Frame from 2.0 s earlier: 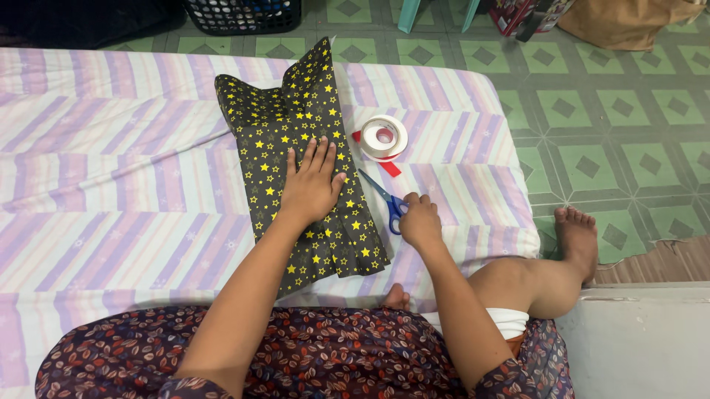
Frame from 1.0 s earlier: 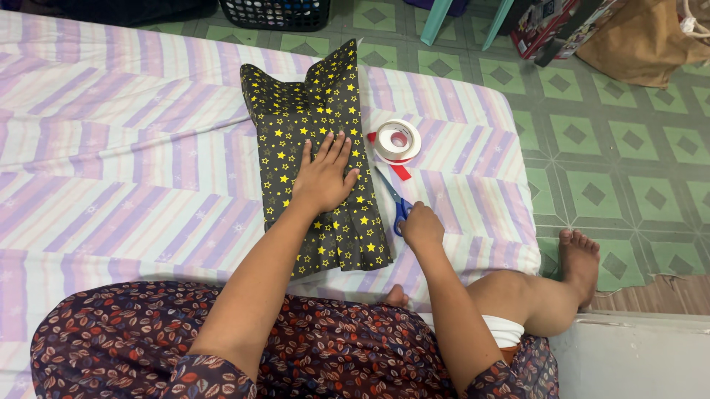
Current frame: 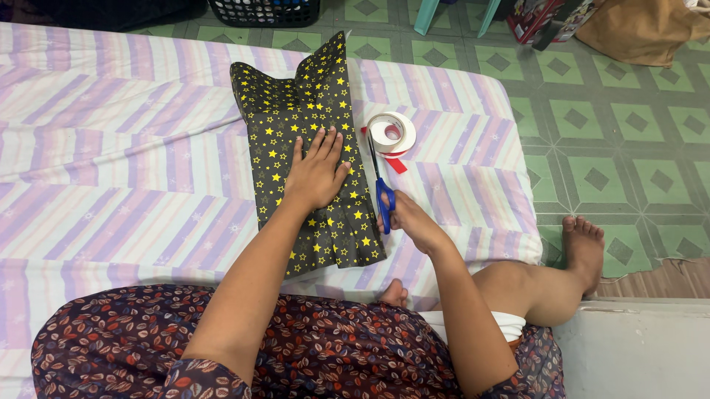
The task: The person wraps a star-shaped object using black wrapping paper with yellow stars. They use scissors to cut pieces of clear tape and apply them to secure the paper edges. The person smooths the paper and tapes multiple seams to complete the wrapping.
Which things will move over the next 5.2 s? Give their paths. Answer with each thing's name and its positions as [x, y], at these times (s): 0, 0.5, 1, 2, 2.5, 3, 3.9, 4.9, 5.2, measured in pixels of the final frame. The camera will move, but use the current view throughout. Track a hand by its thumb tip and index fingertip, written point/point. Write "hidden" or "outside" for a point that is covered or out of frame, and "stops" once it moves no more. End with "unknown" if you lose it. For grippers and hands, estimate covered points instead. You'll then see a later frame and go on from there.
blue-handled scissors: [379, 183] [375, 183] [389, 169] [379, 171] [392, 189] [385, 196] [394, 196] [388, 208] [388, 208]
roll of clear tape: [386, 131] [386, 131] [386, 131] [386, 131] [386, 131] [386, 131] [386, 131] [390, 139] [376, 179]
left hand: [346, 164]/[337, 134] [347, 164]/[341, 134] [360, 136]/[355, 109] [357, 108]/[340, 52] [362, 100]/[336, 50] [369, 190]/[355, 155] [365, 178]/[350, 146] [351, 182]/[347, 156] [368, 197]/[336, 149]
right hand: [386, 194]/[383, 207] [380, 203]/[385, 205] [390, 190]/[396, 193] [380, 196]/[394, 192] [393, 213]/[403, 198] [390, 179]/[397, 174] [391, 227]/[407, 201] [385, 157]/[389, 149] [382, 211]/[383, 197]

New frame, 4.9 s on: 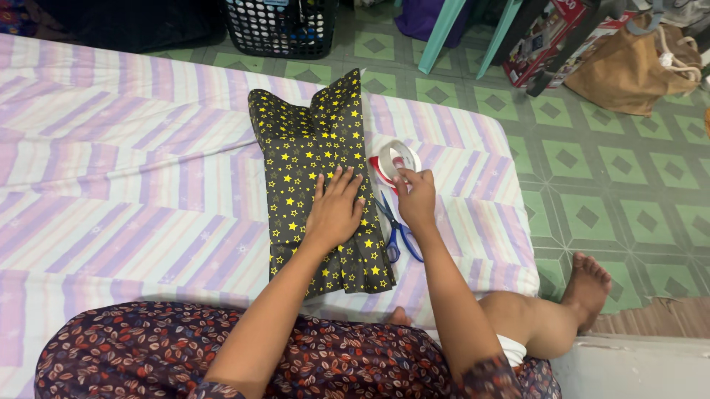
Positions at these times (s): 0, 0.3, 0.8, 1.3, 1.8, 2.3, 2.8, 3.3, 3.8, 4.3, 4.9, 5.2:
blue-handled scissors: [395, 225] [395, 225] [395, 225] [395, 225] [395, 225] [399, 222] [428, 243] [414, 249] [400, 249] [411, 244] [401, 247] [422, 214]
roll of clear tape: [397, 162] [385, 199] [377, 230] [358, 259] [361, 272] [361, 275] [344, 277] [327, 278] [331, 285] [326, 281] [325, 265] [326, 258]
small piece of clear tape: hidden hidden hidden hidden hidden hidden hidden hidden hidden [335, 216] [340, 171] [336, 171]
left hand: [361, 200]/[359, 175] [382, 216]/[353, 168] [376, 267]/[360, 230] [338, 247]/[335, 244] [357, 267]/[343, 253] [364, 268]/[363, 253] [362, 265]/[366, 244] [338, 259]/[344, 235] [337, 262]/[344, 237] [331, 259]/[333, 206] [322, 256]/[329, 180] [323, 255]/[325, 181]
right hand: [394, 178]/[398, 171] [392, 230]/[393, 217] [383, 272]/[383, 258] [356, 285]/[367, 288] [359, 290]/[371, 296] [398, 240]/[410, 231] [429, 248]/[424, 250] [445, 276]/[438, 249] [438, 270]/[426, 243] [446, 270]/[437, 240] [439, 280]/[435, 248] [413, 244]/[414, 217]

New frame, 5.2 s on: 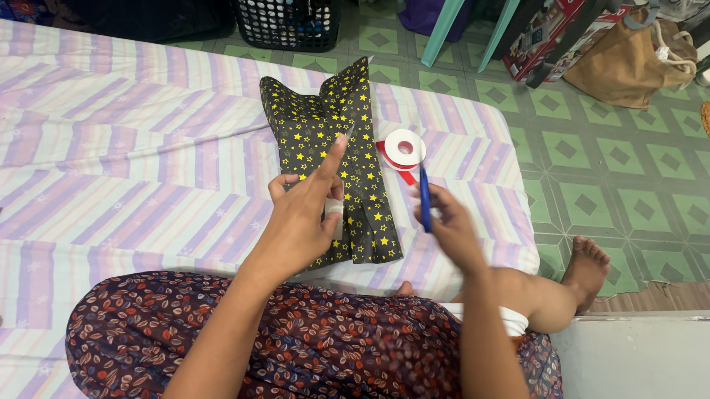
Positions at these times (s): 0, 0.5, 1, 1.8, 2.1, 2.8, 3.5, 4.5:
blue-handled scissors: [424, 183] [367, 193] [366, 202] [392, 219] [391, 217] [396, 201] [385, 204] [388, 200]
roll of clear tape: [335, 222] [348, 238] [353, 245] [329, 238] [327, 241] [328, 238] [335, 227] [333, 218]
small piece of clear tape: [347, 133] [355, 144] [327, 137] [338, 129] [337, 132] [321, 131] [341, 139] hidden
left hand: [334, 215]/[338, 138] [346, 227]/[343, 153] [354, 228]/[316, 145] [329, 222]/[328, 133] [327, 228]/[330, 134] [324, 216]/[312, 132] [321, 220]/[336, 143] [308, 224]/[349, 156]
right hand: [415, 213]/[416, 189] [349, 215]/[353, 195] [355, 224]/[358, 211] [411, 260]/[413, 217] [413, 253]/[414, 213] [422, 234]/[427, 205] [407, 241]/[409, 206] [412, 239]/[414, 203]

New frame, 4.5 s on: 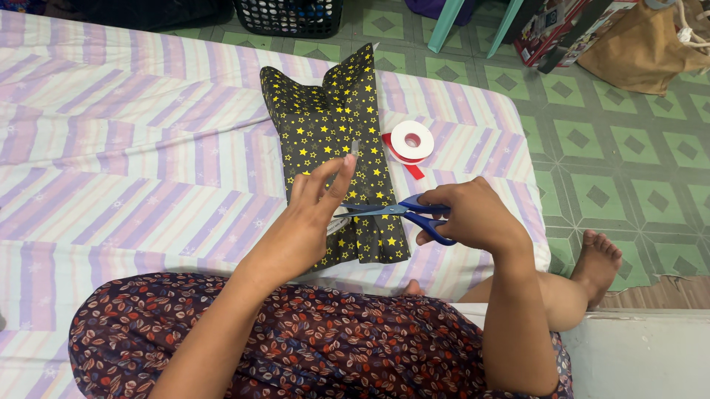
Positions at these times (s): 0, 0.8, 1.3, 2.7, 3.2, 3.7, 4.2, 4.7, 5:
blue-handled scissors: [397, 208] [393, 217] [424, 192] [415, 176] stops
roll of clear tape: [337, 222] [336, 243] [332, 238] [409, 133] [412, 127] stops
small piece of clear tape: hidden hidden hidden [385, 151] [380, 144] [429, 144] [402, 112] [360, 118] [358, 116]
left hand: [311, 226]/[354, 157] [332, 230]/[343, 154] [326, 219]/[329, 145] [365, 169]/[315, 106] [363, 174]/[310, 117] [371, 179]/[333, 121] [383, 152]/[347, 102] [373, 142]/[347, 104] [372, 141]/[346, 103]
right hand: [419, 241]/[421, 203] [417, 244]/[411, 211] [431, 221]/[440, 201] [400, 145]/[403, 134] [382, 149]/[388, 133] [431, 141]/[442, 130] [407, 142]/[406, 112] [385, 144]/[363, 117] [386, 145]/[360, 117]

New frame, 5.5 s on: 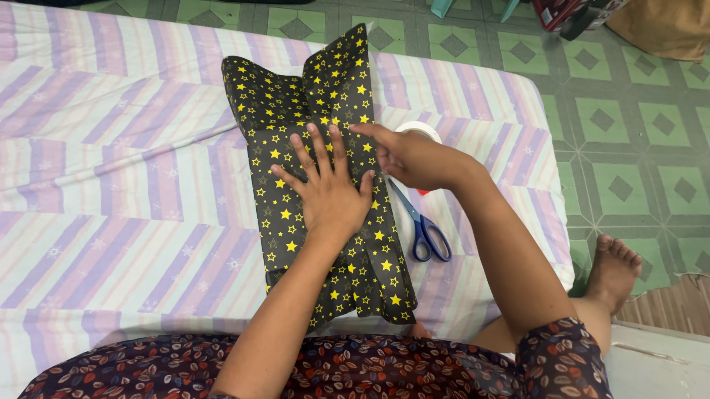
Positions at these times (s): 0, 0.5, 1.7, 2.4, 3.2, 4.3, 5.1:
right hand: [388, 167]/[355, 128] [378, 170]/[347, 129] [389, 189]/[395, 164] [419, 206]/[377, 175] [397, 193]/[402, 158] [407, 186]/[385, 179] [398, 208]/[379, 190]

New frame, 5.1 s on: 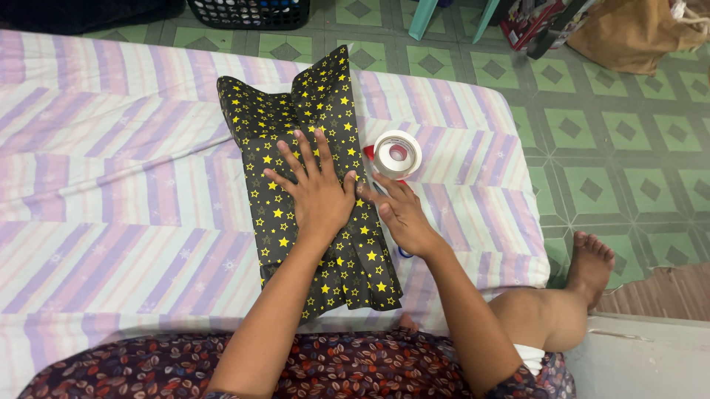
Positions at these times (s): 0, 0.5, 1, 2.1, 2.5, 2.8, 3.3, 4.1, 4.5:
left hand: [350, 171]/[315, 133] [357, 196]/[310, 150] [377, 210]/[329, 161] [366, 183]/[356, 110] [369, 182]/[356, 111] [369, 182]/[355, 110] [368, 184]/[355, 108] stops
right hand: [380, 202]/[363, 188] [382, 197]/[377, 179] [401, 190]/[395, 183] [368, 151]/[372, 152] [368, 150]/[372, 153] [368, 151]/[371, 152] [365, 165]/[373, 155] [356, 147]/[387, 118] [371, 151]/[372, 132]

